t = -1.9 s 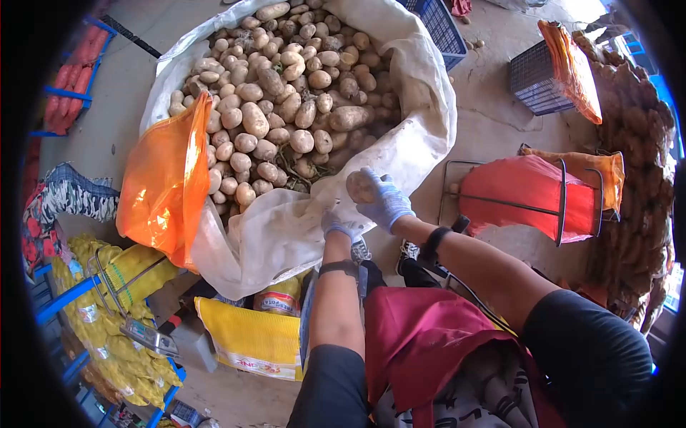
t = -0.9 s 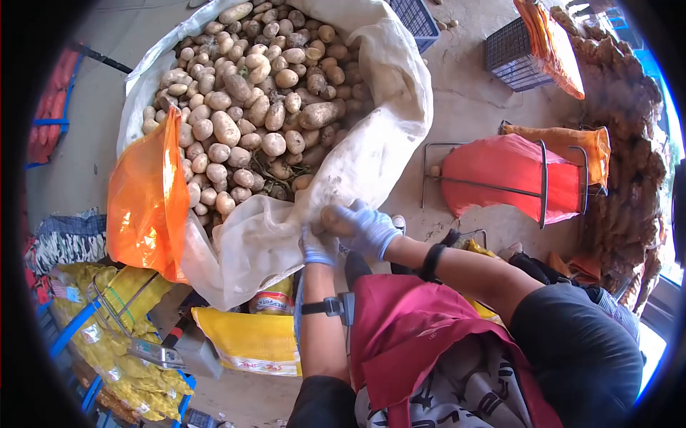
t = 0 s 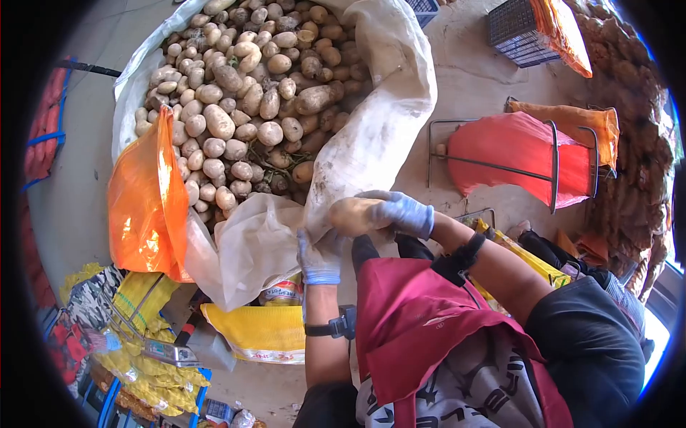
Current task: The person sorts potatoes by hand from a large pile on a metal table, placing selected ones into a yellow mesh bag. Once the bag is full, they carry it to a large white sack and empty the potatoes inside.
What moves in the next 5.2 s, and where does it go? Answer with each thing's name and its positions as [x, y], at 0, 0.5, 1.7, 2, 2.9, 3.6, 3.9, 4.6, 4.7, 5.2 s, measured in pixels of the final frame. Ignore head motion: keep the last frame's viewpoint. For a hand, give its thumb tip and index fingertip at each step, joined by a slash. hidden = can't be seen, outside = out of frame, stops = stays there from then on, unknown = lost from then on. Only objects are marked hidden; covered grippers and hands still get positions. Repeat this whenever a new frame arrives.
large oblong potato: [355, 215] [350, 191] [393, 216] [387, 218] [392, 243] [468, 317] [491, 353] [502, 417] [503, 420] [440, 296]
left hand: [297, 227]/[319, 211] [315, 221]/[332, 209] [289, 227]/[312, 209] [296, 230]/[322, 212] [268, 224]/[294, 207] [474, 320]/[457, 272] [494, 349]/[490, 320] [516, 413]/[517, 406] [513, 420]/[515, 407] [439, 310]/[444, 282]
right hand: [368, 210]/[356, 203] [349, 201]/[362, 168] [407, 202]/[376, 221] [400, 205]/[375, 227] [403, 233]/[394, 234] [486, 298]/[461, 322] [507, 342]/[485, 360] [504, 415]/[501, 418] [505, 418]/[501, 421] [505, 381]/[500, 385]

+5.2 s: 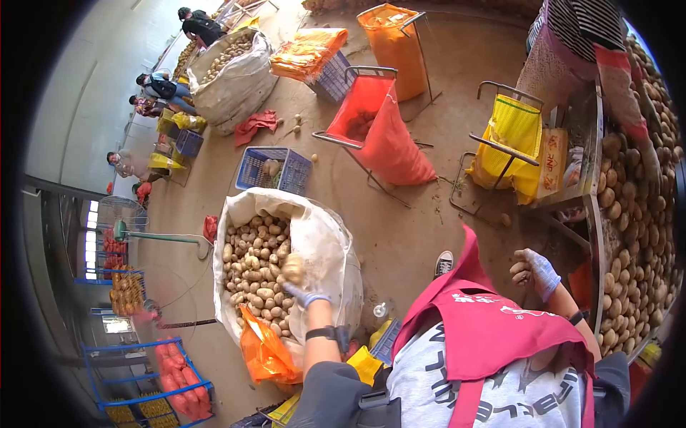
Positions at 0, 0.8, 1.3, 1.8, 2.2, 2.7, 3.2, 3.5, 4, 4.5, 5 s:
small oval potato: hidden hidden hidden [637, 245] [641, 235] [634, 231] hidden hidden hidden hidden hidden
oval tan potato: hidden hidden hidden [659, 222] [653, 225] [638, 210] hidden hidden hidden hidden hidden
pale oval potato: hidden hidden hidden hidden hidden hidden hidden [670, 236] [658, 239] [531, 127] hidden
left hand: [294, 273]/[304, 262] [573, 200]/[573, 180] [634, 251]/[624, 255] [643, 229]/[642, 241] [648, 199]/[649, 232] [643, 204]/[633, 211] [640, 191]/[635, 195] [649, 217]/[650, 229] [665, 233]/[660, 232] [537, 105]/[531, 112] [647, 225]/[652, 224]
right hand: [524, 249]/[524, 259] [636, 284]/[638, 280] [647, 260]/[649, 255] [653, 234]/[658, 222] [660, 225]/[651, 209] [654, 224]/[653, 224] [665, 241]/[657, 234] [666, 235]/[669, 233] [662, 238]/[660, 234] [652, 227]/[655, 220] [635, 275]/[640, 264]

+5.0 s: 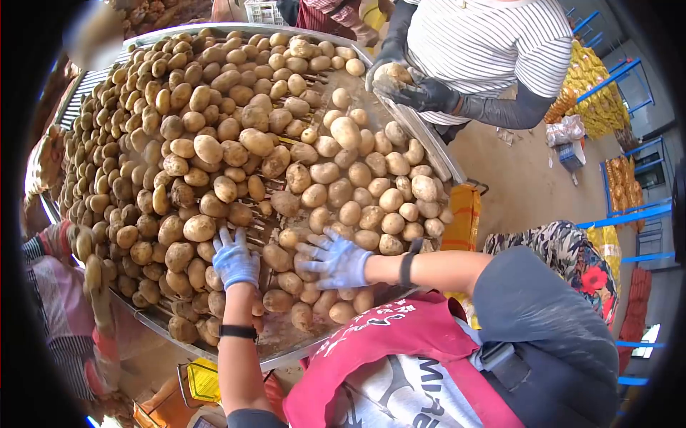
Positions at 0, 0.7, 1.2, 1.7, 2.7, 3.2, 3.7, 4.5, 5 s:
brown oval potato: hidden [288, 297] [339, 286] [310, 320] [295, 387] hidden hidden hidden hidden
pale round potato: hidden [303, 179] [312, 258] [287, 295] [286, 364] hidden hidden hidden hidden
oval tan potato: hidden hidden hidden [243, 197] [260, 369] hidden hidden hidden hidden
dirt-speckled potato: hidden hidden hidden hidden hidden [217, 198] [229, 254] outside outside
smooth tan potato: hidden hidden hidden hidden hidden hidden hidden [229, 374] [210, 395]
left hand: [246, 250]/[241, 231] [260, 283]/[274, 277] [287, 262]/[324, 250] [263, 289]/[276, 272] [236, 383]/[257, 349] [209, 401]/[210, 397] [231, 355]/[237, 337] outside [206, 427]/[208, 423]
right hand: [320, 280]/[303, 263] [308, 192]/[300, 170] [301, 240]/[296, 236] [242, 212]/[233, 182] [244, 347]/[242, 344] [232, 204]/[216, 191] [223, 239]/[224, 240] [208, 362]/[212, 367] [203, 392]/[207, 390]

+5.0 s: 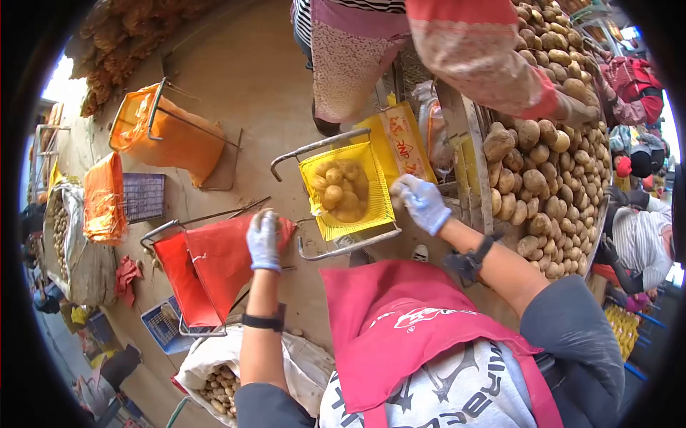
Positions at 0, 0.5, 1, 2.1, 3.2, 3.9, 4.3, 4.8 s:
yellow mesh bag of potatoes: [346, 189] [347, 195] [360, 202] [348, 207] [314, 222] [336, 325] [411, 386] [456, 397]
dirt-speckled potato: [274, 227] [285, 182] [288, 174] hidden hidden hidden hidden hidden
left hand: [272, 207]/[273, 206] [277, 154]/[282, 166] [275, 155]/[280, 162] [262, 114]/[248, 112] [293, 255]/[291, 256] [376, 319]/[386, 317] [446, 384]/[446, 379] [471, 406]/[470, 406]
right hand: [403, 189]/[398, 191] [315, 177]/[323, 176] [317, 173]/[321, 173] [381, 198]/[380, 198] [335, 205]/[335, 206] [309, 319]/[309, 323] [393, 396]/[395, 397] [448, 402]/[448, 398]

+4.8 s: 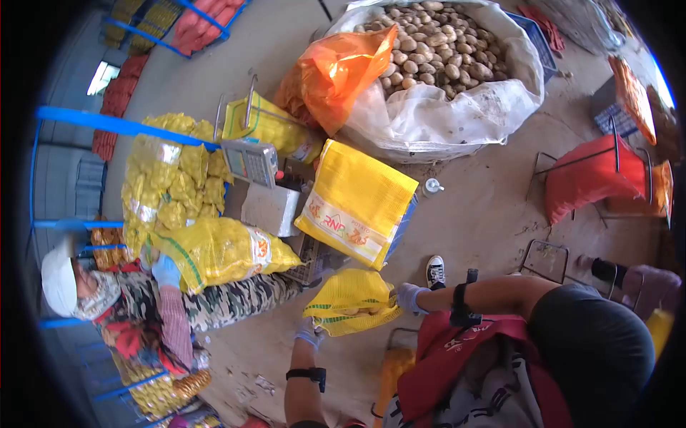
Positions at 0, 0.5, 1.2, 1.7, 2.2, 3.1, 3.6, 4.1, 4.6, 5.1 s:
yellow mesh bag of potatoes: [352, 302] [337, 273] [360, 280] [382, 286] [382, 286] hidden hidden hidden hidden hidden
large smooth yellow potato: hidden hidden hidden hidden hidden outside outside [580, 426] outside outside
left hand: [312, 314]/[316, 313] [292, 254]/[298, 253] [599, 292]/[599, 278] [288, 128]/[294, 137] [459, 223]/[451, 219] [549, 417]/[550, 415] outside/[564, 424] [584, 420]/[576, 425] outside outside
right hand: [393, 306]/[389, 303] [451, 266]/[447, 264] [539, 400]/[551, 403] [570, 311]/[588, 305] [557, 357]/[572, 359] outside outside outside outside outside

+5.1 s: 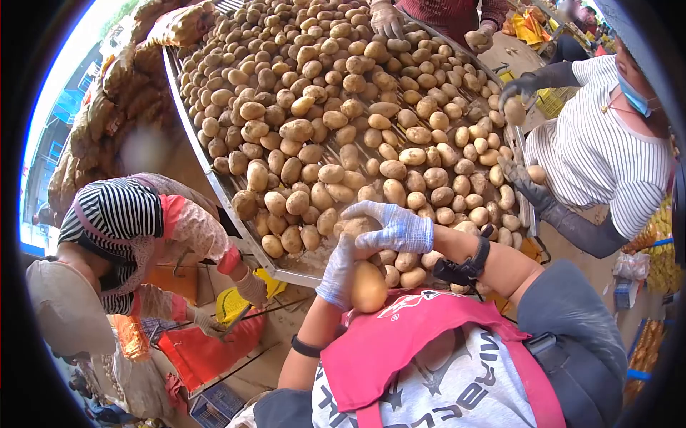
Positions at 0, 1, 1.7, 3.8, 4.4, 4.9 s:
large smooth yellow potato: [367, 287] [354, 287] [267, 311] hidden hidden hidden
round dusty potato: [357, 229] [350, 237] [254, 270] hidden hidden hidden
long pale potato: hidden hidden hidden [295, 139] [283, 199] [254, 230]
smooth round potato: hidden hidden hidden hidden [281, 142] [279, 161]
left hand: [343, 230]/[381, 239] [348, 237]/[351, 226] [243, 279]/[262, 271] [210, 379]/[210, 374] [262, 188]/[282, 183] [235, 212]/[250, 200]
right hand: [355, 235]/[346, 214] [347, 216]/[337, 219] [286, 225]/[282, 231] [300, 153]/[299, 123] [288, 155]/[286, 148] [280, 146]/[270, 151]

